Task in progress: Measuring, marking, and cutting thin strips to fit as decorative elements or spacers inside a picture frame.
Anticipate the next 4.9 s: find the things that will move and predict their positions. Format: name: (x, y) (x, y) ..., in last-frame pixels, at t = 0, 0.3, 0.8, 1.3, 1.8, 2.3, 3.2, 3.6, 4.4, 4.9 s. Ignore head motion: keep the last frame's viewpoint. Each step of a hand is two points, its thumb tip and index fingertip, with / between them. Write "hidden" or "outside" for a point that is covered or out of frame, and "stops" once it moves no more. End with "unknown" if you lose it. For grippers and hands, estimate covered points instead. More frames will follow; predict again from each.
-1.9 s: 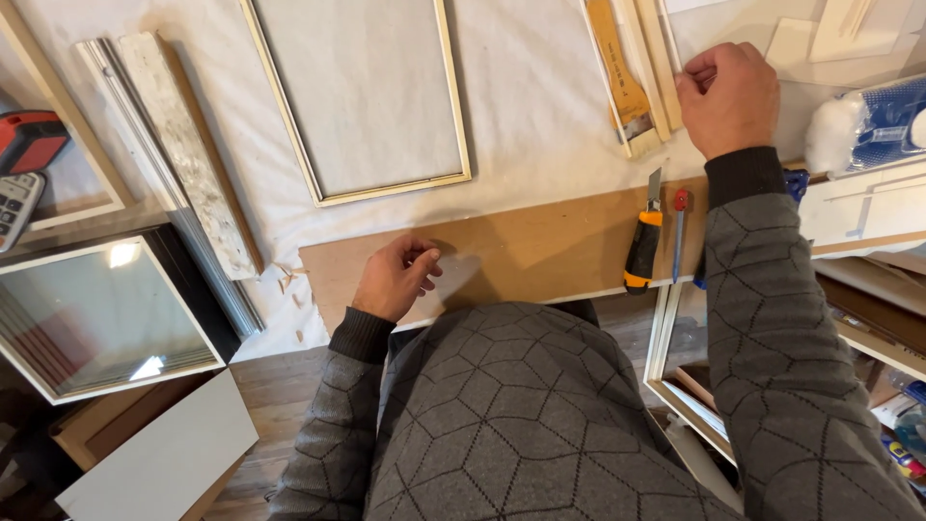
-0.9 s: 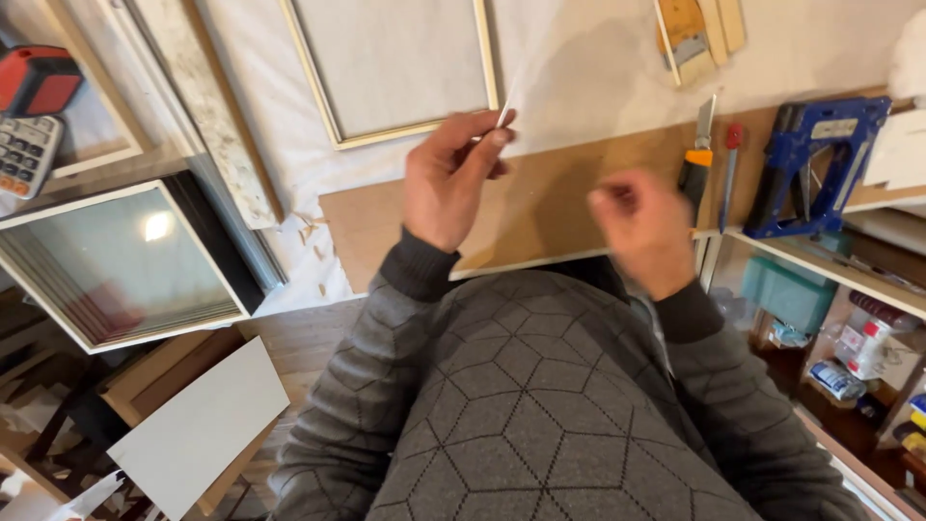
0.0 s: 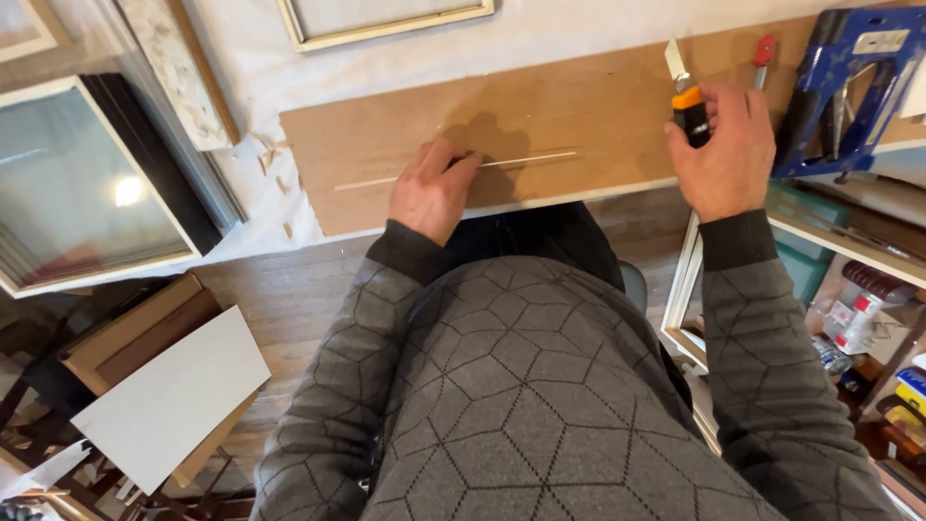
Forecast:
thin pale wooden strip: (456, 169) (456, 173) (453, 176) (455, 177) (470, 132) (467, 13) (472, 19) (474, 33) (471, 22) (480, 22)
orange and black utility knife: (690, 107) (665, 142) (596, 239) (632, 157) (625, 126) (664, 139) stops
left hand: (463, 168)/(474, 155) (467, 179)/(483, 165) (464, 186)/(481, 178) (467, 186)/(474, 175) (484, 145)/(495, 124) (477, 26)/(479, 3) (479, 29)/(478, 5) (328, 40)/(311, 27) (495, 21)/(489, 4) (497, 25)/(490, 16)
right hand: (675, 131)/(705, 97) (654, 153)/(669, 127) (586, 242)/(601, 222) (619, 178)/(645, 147) (587, 129)/(586, 118) outside outside outside outside outside

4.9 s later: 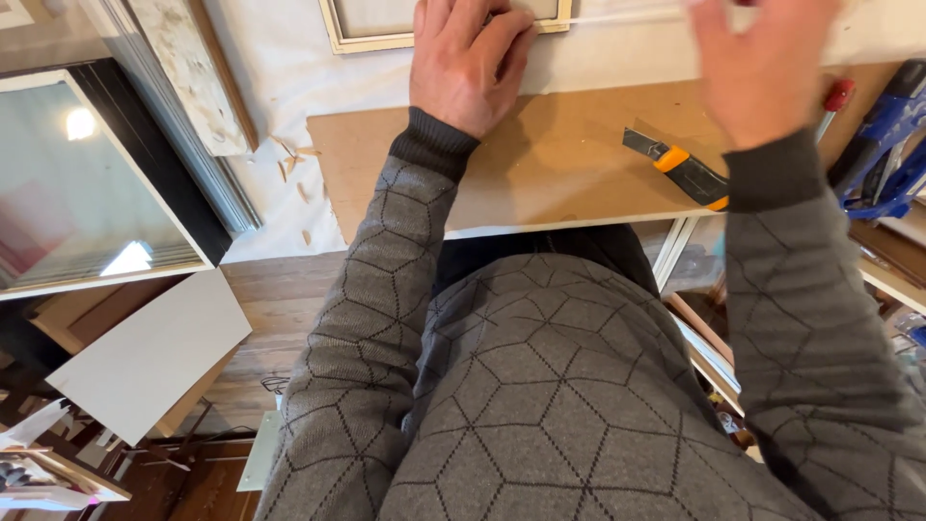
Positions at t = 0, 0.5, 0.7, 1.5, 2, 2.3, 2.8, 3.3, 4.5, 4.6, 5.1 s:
blue pen with red cap: (825, 123) (805, 141) (799, 141) (805, 84) (657, 83) (649, 84) (646, 85) (647, 87) (646, 85) (644, 86) (737, 22)
right hand: (705, 6)/(714, 7) (798, 166)/(815, 162) (793, 166)/(812, 162) (797, 56)/(748, 80) (593, 36)/(621, 33) (588, 38)/(613, 39) (586, 38)/(611, 40) (587, 40)/(612, 40) (585, 40)/(611, 41) (586, 40)/(611, 41) (644, 6)/(640, 6)

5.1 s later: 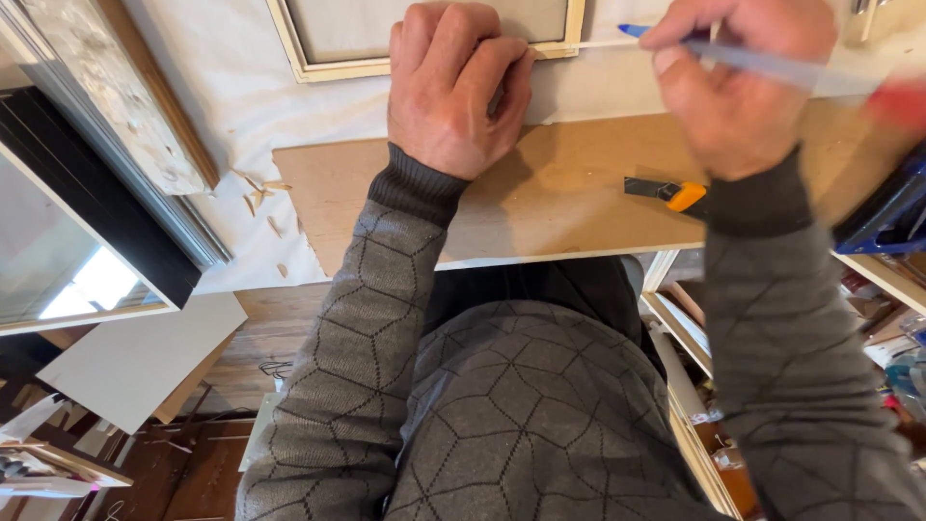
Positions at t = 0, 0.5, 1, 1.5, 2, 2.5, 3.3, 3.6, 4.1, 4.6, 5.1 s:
thin pale wooden strip: (506, 52) (502, 52) (505, 58) (506, 56) (502, 56) (502, 55) (498, 58) (499, 62) (490, 65) (496, 82) (544, 38)
blue pen with red cap: (781, 69) (658, 3) (675, 0) outside outside outside (663, 1) (663, 5) (739, 41) (611, 126) (383, 146)
left hand: (515, 57)/(515, 50) (513, 58)/(516, 48) (512, 63)/(516, 54) (511, 62)/(515, 54) (511, 61)/(512, 55) (508, 63)/(512, 55) (506, 66)/(509, 57) (507, 67)/(509, 59) (501, 70)/(506, 62) (511, 87)/(504, 75) (516, 42)/(548, 39)
right hand: (667, 39)/(662, 41) (620, 30)/(611, 31) (606, 42)/(604, 46) (605, 39)/(602, 39) (606, 38)/(598, 39) (607, 34)/(599, 39) (607, 33)/(600, 39) (604, 38)/(600, 43) (684, 3)/(671, 5) (533, 83)/(558, 70) (348, 128)/(351, 120)

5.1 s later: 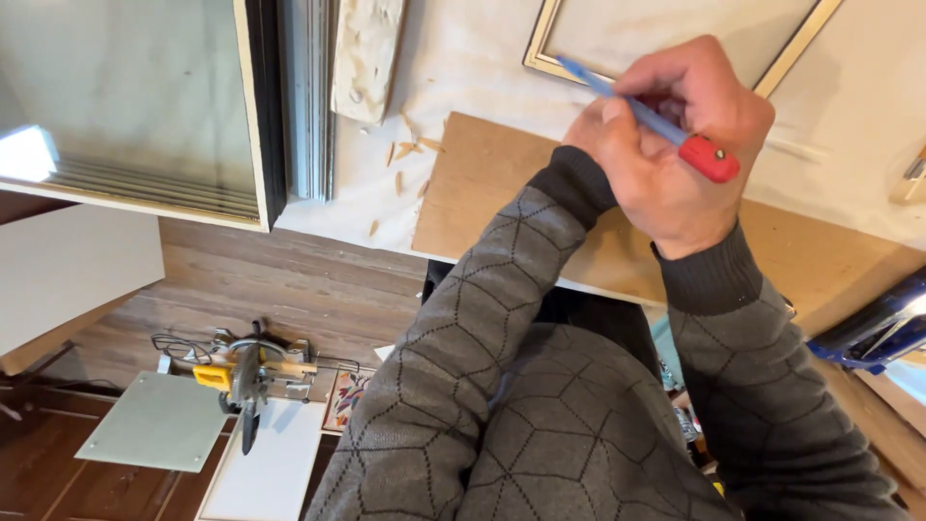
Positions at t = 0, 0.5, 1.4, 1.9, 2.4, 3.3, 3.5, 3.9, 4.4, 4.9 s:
thin pale wooden strip: (683, 110) (701, 113) (697, 113) (698, 114) (697, 112) (695, 111) (697, 113) (699, 110) (705, 104) (704, 112)
blue pen with red cap: (647, 117) (628, 107) (622, 105) (626, 101) (627, 100) (627, 99) (626, 100) (635, 95) (892, 121) (886, 149)
left hand: (663, 103)/(681, 113) (625, 87)/(668, 74) (624, 83)/(667, 88) (625, 86)/(671, 80) (636, 76)/(656, 86) (631, 72)/(659, 76) (641, 74)/(665, 76) (620, 78)/(670, 64) (718, 125)/(721, 107) (714, 135)/(720, 117)
right hand: (617, 92)/(637, 84) (605, 97)/(627, 90) (598, 97)/(619, 92) (602, 94)/(624, 88) (603, 94)/(626, 89) (608, 91)/(631, 83) (603, 92)/(627, 86) (611, 84)/(639, 80) (877, 84)/(873, 70) (820, 168)/(857, 154)

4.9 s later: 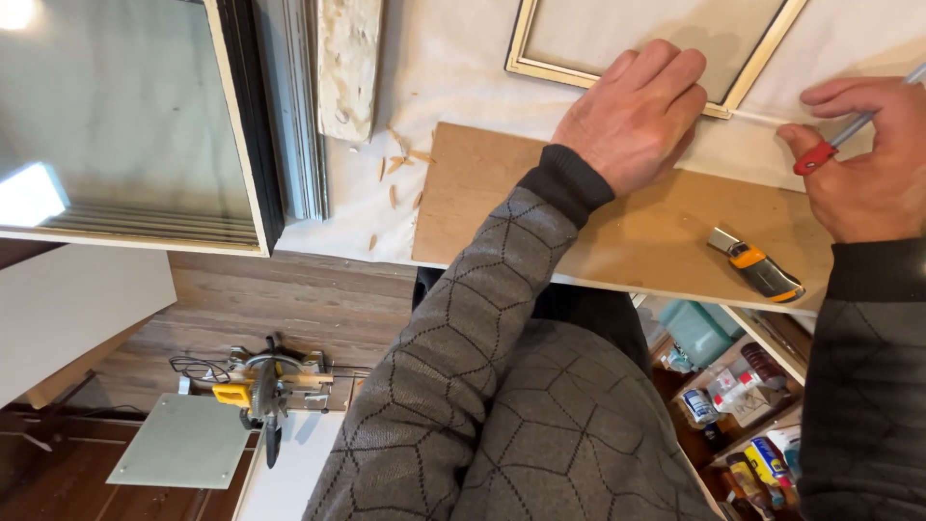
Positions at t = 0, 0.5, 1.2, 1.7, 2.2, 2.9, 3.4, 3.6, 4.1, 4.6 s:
thin pale wooden strip: (673, 100) (680, 123) (542, 240) (545, 265) stops
orange and black utility knife: (757, 266) (757, 266) (757, 266) (741, 318) (588, 321) (581, 314) stops
blue pen with red cap: (862, 122) (900, 175) (809, 250) (802, 266) hidden hidden hidden hidden hidden hidden
left hand: (685, 122)/(690, 103) (679, 147)/(718, 109) (514, 244)/(542, 231) (523, 263)/(547, 259) (531, 279)/(553, 271) (527, 285)/(557, 278) stops
right hand: (798, 145)/(833, 129) (842, 182)/(858, 188) (799, 269)/(795, 263) (710, 324)/(732, 318) (578, 333)/(598, 315) (571, 329)/(590, 312) (566, 324)/(586, 307) (566, 325)/(586, 308) (565, 325)/(586, 308) (564, 325)/(585, 316)

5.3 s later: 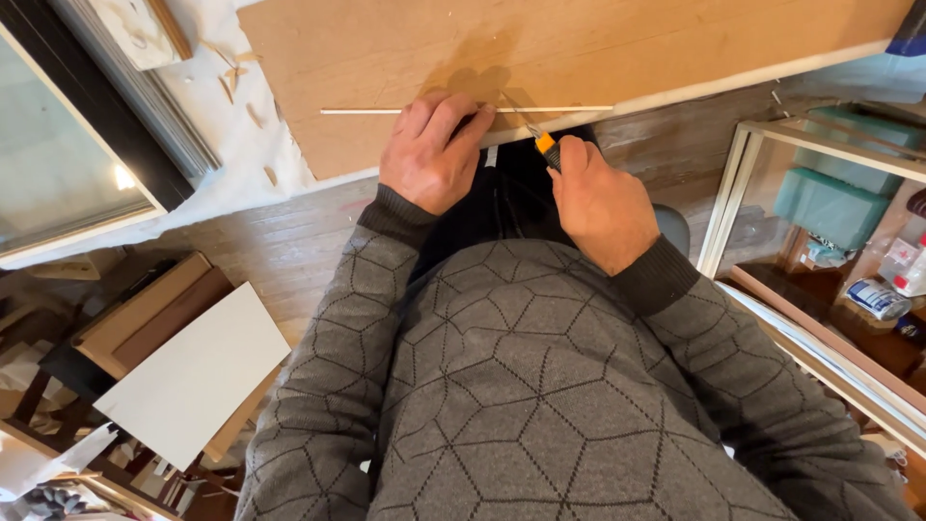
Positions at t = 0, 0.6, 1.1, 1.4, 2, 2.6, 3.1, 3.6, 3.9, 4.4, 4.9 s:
orange and black utility knife: (550, 151) (550, 150) (551, 148) (549, 150) (549, 148) (550, 149) (549, 150) (546, 154) (547, 156) (559, 168) (606, 133)
right hand: (549, 175)/(569, 158) (549, 175)/(568, 156) (550, 175)/(570, 158) (552, 172)/(572, 162) (552, 171)/(573, 161) (552, 172)/(572, 160) (549, 173)/(570, 159) (544, 178)/(567, 164) (544, 178)/(569, 167) (556, 190)/(580, 178) (594, 152)/(624, 121)

